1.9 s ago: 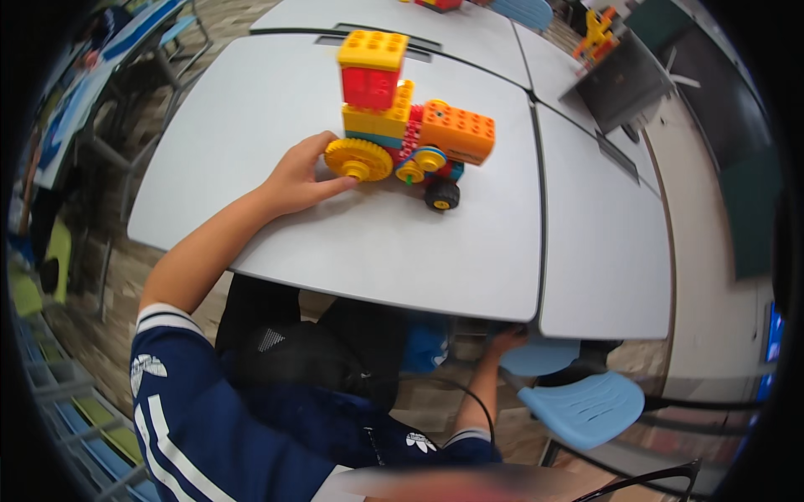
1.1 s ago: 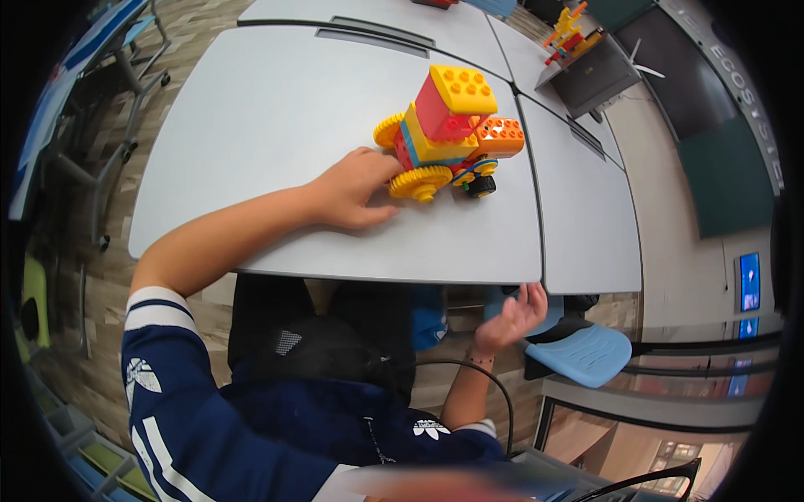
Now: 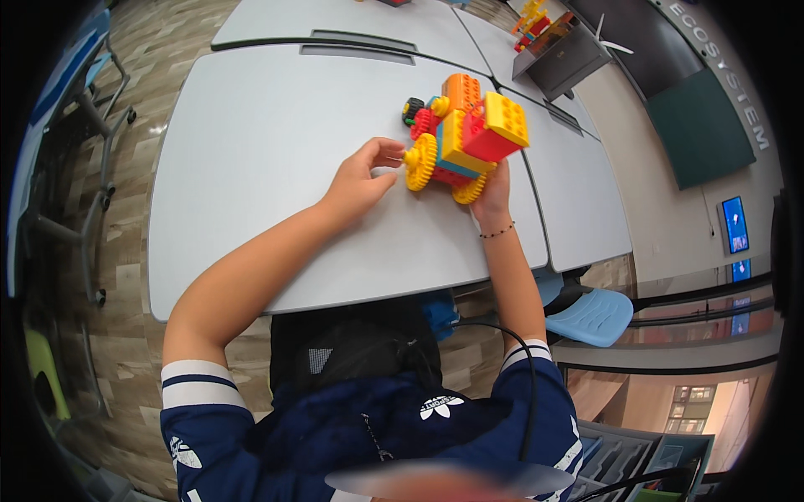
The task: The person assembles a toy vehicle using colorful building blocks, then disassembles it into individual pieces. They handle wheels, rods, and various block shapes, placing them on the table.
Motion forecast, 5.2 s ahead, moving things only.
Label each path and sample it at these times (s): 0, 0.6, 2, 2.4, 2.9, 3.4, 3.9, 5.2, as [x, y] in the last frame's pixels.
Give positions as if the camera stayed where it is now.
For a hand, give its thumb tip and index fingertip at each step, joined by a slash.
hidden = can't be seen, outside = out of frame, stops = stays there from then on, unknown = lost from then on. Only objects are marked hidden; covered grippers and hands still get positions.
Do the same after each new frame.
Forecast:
toy block vehicle with red base and orange motor: [450, 132] [426, 151] [433, 144] stops
yellow, red and blue block cab: [480, 138] [433, 138] [458, 151] [463, 152] [465, 153] [464, 154] [458, 153] [437, 149]
large yellow gear wheel: [422, 162] [385, 164] [401, 176] [403, 178] [404, 179] [403, 181] [400, 181] [388, 178]
large yellow gear wheel: [471, 188] [437, 188] [452, 205] [454, 205] [455, 207] [454, 209] [452, 208] [444, 199]
small yellow round cap: [411, 158] [375, 158] [389, 172] [391, 174] [391, 175] [391, 177] [388, 177] [378, 175]
left hand: [390, 176]/[400, 149] [369, 157]/[377, 144] [379, 170]/[381, 167] [379, 171]/[382, 170] [380, 173]/[382, 171] [380, 175]/[379, 175] [376, 175]/[374, 175] [374, 183]/[373, 172]
right hand: [501, 147]/[475, 133] [495, 160]/[476, 151] [467, 195]/[459, 190] [468, 197]/[461, 192] [467, 197]/[462, 196] [467, 199]/[462, 198] [465, 199]/[459, 199] [460, 203]/[454, 195]

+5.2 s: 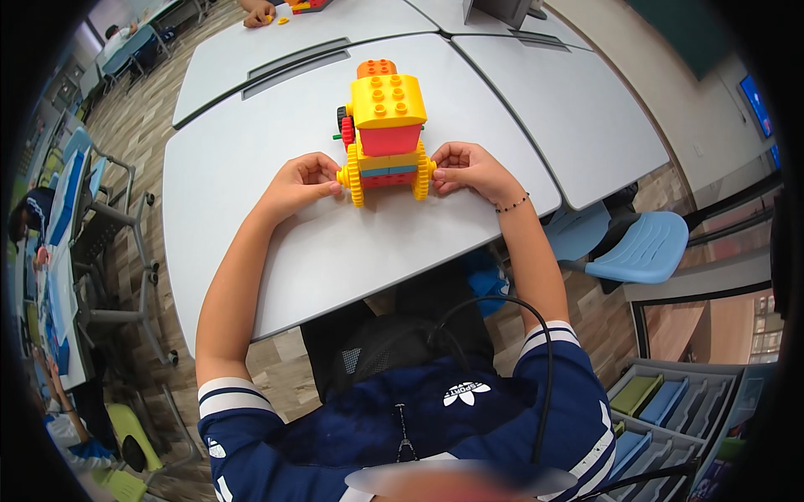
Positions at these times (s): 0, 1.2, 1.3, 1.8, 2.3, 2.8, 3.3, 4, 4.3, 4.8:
yellow, red and blue block cab: [388, 128] [397, 128] [398, 128] [401, 128] [402, 127] [403, 126] [404, 126] [403, 128] [401, 128] [428, 125]
large yellow gear wheel: [354, 176] [358, 175] [359, 175] [362, 175] [362, 174] [362, 175] [363, 174] [363, 177] [362, 176] [385, 184]
large yellow gear wheel: [422, 173] [426, 175] [425, 175] [426, 176] [427, 177] [427, 177] [427, 177] [428, 178] [427, 178] [449, 181]
small yellow round cap: [343, 177] [346, 176] [345, 177] [346, 177] [346, 177] [347, 177] [346, 177] [345, 178] [345, 177] [363, 187]
left hand: [340, 186]/[338, 176] [342, 180]/[339, 184] [342, 179]/[339, 184] [343, 176]/[342, 187] [342, 175]/[342, 187] [341, 175]/[342, 189] [345, 179]/[344, 180] [349, 185]/[342, 178] [353, 187]/[348, 169] [376, 199]/[364, 181]
right hand: [433, 172]/[430, 165] [435, 163]/[431, 176] [435, 163]/[431, 176] [436, 163]/[432, 174] [436, 163]/[432, 173] [436, 164]/[433, 173] [437, 159]/[434, 175] [437, 158]/[434, 175] [432, 159]/[428, 158] [450, 140]/[432, 148]

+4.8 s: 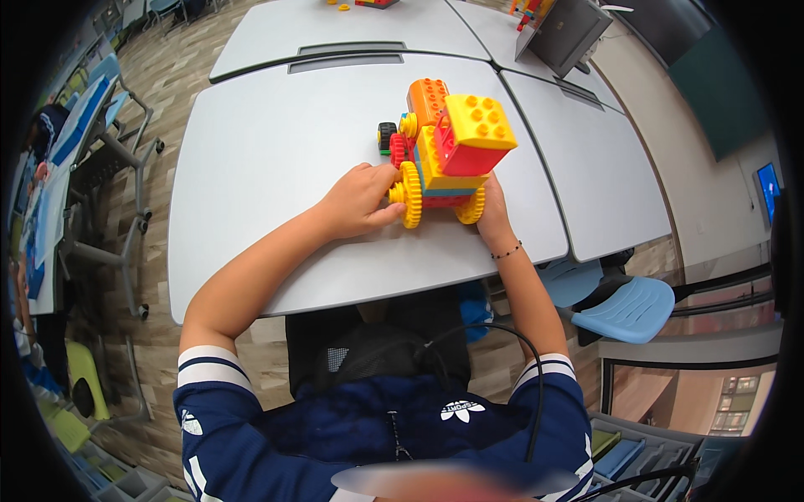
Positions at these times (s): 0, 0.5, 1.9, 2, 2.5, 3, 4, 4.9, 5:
yellow, red and blue block cab: [466, 149] [476, 159] [468, 162] [467, 161] [422, 156] [406, 156] [405, 173] [416, 158] [417, 155]
large yellow gear wheel: [411, 195] [419, 203] [413, 202] [412, 202] [379, 183] [366, 185] [364, 194] [369, 184] [370, 185]
large yellow gear wheel: [472, 207] [477, 213] [472, 214] [470, 214] [442, 203] [432, 203] [428, 217] [434, 208] [433, 206]
small yellow round cap: [397, 193] [400, 202] [242, 129] stops
small yellow round cap: hidden hidden hidden hidden hidden [451, 203] hidden [482, 85] [482, 85]
long green axle rod: hidden hidden [398, 203] [397, 203] [366, 189] [441, 204] [438, 214] [443, 209] [443, 206]
left hand: [400, 207]/[391, 186] [405, 217]/[399, 195] [257, 124]/[239, 117] [271, 121]/[254, 110] [397, 210]/[386, 148] [373, 203]/[376, 156] [386, 218]/[381, 163] [390, 213]/[382, 153] [389, 216]/[384, 153]
right hand: [482, 169]/[463, 172] [485, 174]/[466, 166] [482, 177]/[468, 175] [480, 175]/[466, 175] [448, 192]/[445, 190] [441, 211]/[448, 197] [469, 88]/[482, 84] [468, 164]/[480, 142] [447, 206]/[465, 167]

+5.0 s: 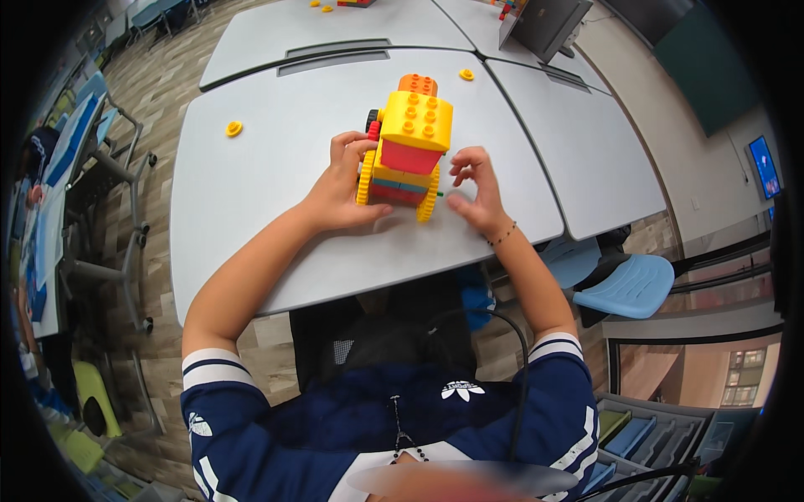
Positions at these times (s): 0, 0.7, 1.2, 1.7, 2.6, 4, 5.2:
toy block vehicle with red base and orange motor: [408, 133] [412, 144] [421, 124] [408, 142] [405, 146] [408, 122] [430, 119]
yellow, red and blue block cab: [410, 146] [425, 109] [429, 77] [418, 108] [418, 118] [399, 141] [441, 144]
large yellow gear wheel: [366, 178] [373, 164] [377, 143] [367, 163] [363, 169] [357, 170] [374, 161]
large yellow gear wheel: [428, 195] [443, 173] [451, 152] [437, 171] [447, 186] [477, 185] [508, 180]
long green axle rod: [438, 193] [361, 161] [365, 139] [390, 154] [431, 182] [444, 179] [473, 176]
left hand: [386, 207]/[377, 146] [388, 201]/[377, 124] [392, 178]/[379, 113] [395, 179]/[381, 119] [385, 180]/[376, 137] [379, 177]/[374, 136] [390, 170]/[395, 133]
right hand: [442, 193]/[456, 155] [426, 189]/[444, 138] [455, 162]/[451, 118] [413, 200]/[438, 137] [429, 214]/[451, 155] [467, 209]/[477, 157] [498, 201]/[511, 155]

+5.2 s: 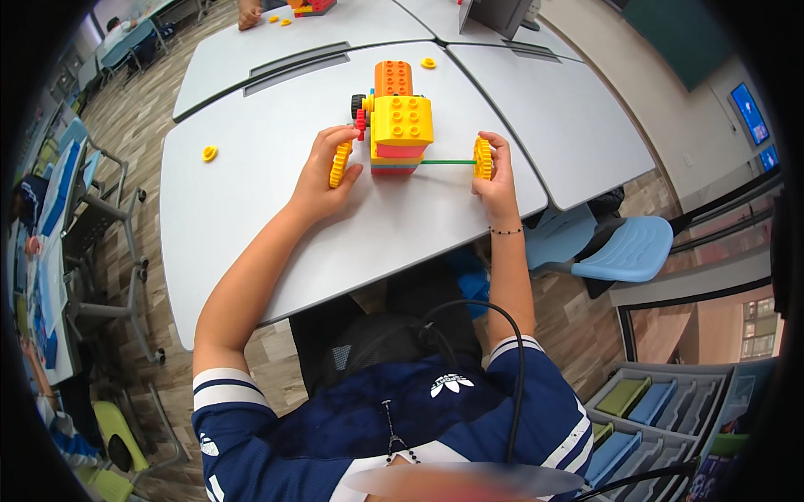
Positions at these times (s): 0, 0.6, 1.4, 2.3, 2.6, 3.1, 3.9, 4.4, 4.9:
large yellow gear wheel: [340, 163] [295, 166] [210, 152] [192, 152] stops
large yellow gear wheel: [482, 161] [511, 162] [507, 163] [514, 205] [445, 289] [502, 157] [433, 76] [438, 78] [441, 80]
long green axle rod: [446, 162] [478, 146] [473, 152] [468, 186] [418, 294] [204, 189] [177, 197] [177, 208] [177, 208]
left hand: [360, 169]/[358, 132] [317, 185]/[305, 140] [228, 149]/[207, 134] [292, 222]/[284, 196] [388, 301]/[397, 287] [199, 202]/[196, 197] [177, 203]/[170, 202] [187, 196]/[169, 185] [394, 181]/[353, 136]
right hand: [475, 183]/[481, 135] [504, 174]/[521, 133] [501, 176]/[516, 135] [497, 212]/[531, 170] [414, 324]/[436, 257] [480, 172]/[496, 130] [416, 82]/[438, 64] [429, 74]/[437, 60] [413, 84]/[396, 87]

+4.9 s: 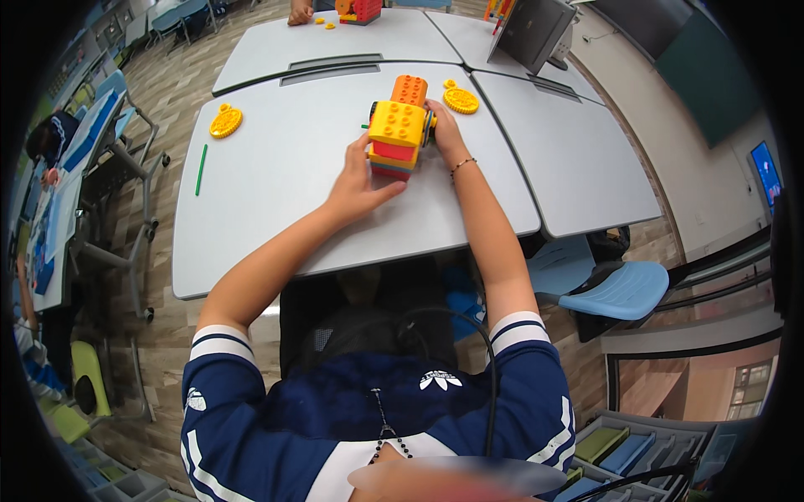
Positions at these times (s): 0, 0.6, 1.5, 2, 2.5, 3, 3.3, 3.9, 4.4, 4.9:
toy block vehicle with red base and orange motor: [403, 120] [368, 122] [369, 134] [370, 136] [370, 143] [366, 148] [382, 137] [390, 128] [379, 136] [374, 140]
yellow, red and blue block cab: [396, 136] [315, 98] [305, 99] [307, 102] [297, 100] [280, 105] [291, 90] stops
left hand: [399, 183]/[369, 137] [336, 122]/[315, 107] [324, 112]/[319, 107] [338, 118]/[324, 107] [320, 108]/[325, 110] [307, 109]/[287, 105] [316, 101]/[286, 95] [304, 116]/[273, 105] [361, 169]/[336, 130] [364, 174]/[333, 137]
right hand: [433, 101]/[418, 102] [411, 112]/[402, 113] [394, 136]/[393, 122] [392, 143]/[393, 124] [388, 155]/[387, 128] [387, 160]/[386, 129] [404, 146]/[401, 125] [415, 134]/[409, 119] [415, 145]/[404, 123] [410, 145]/[402, 122]

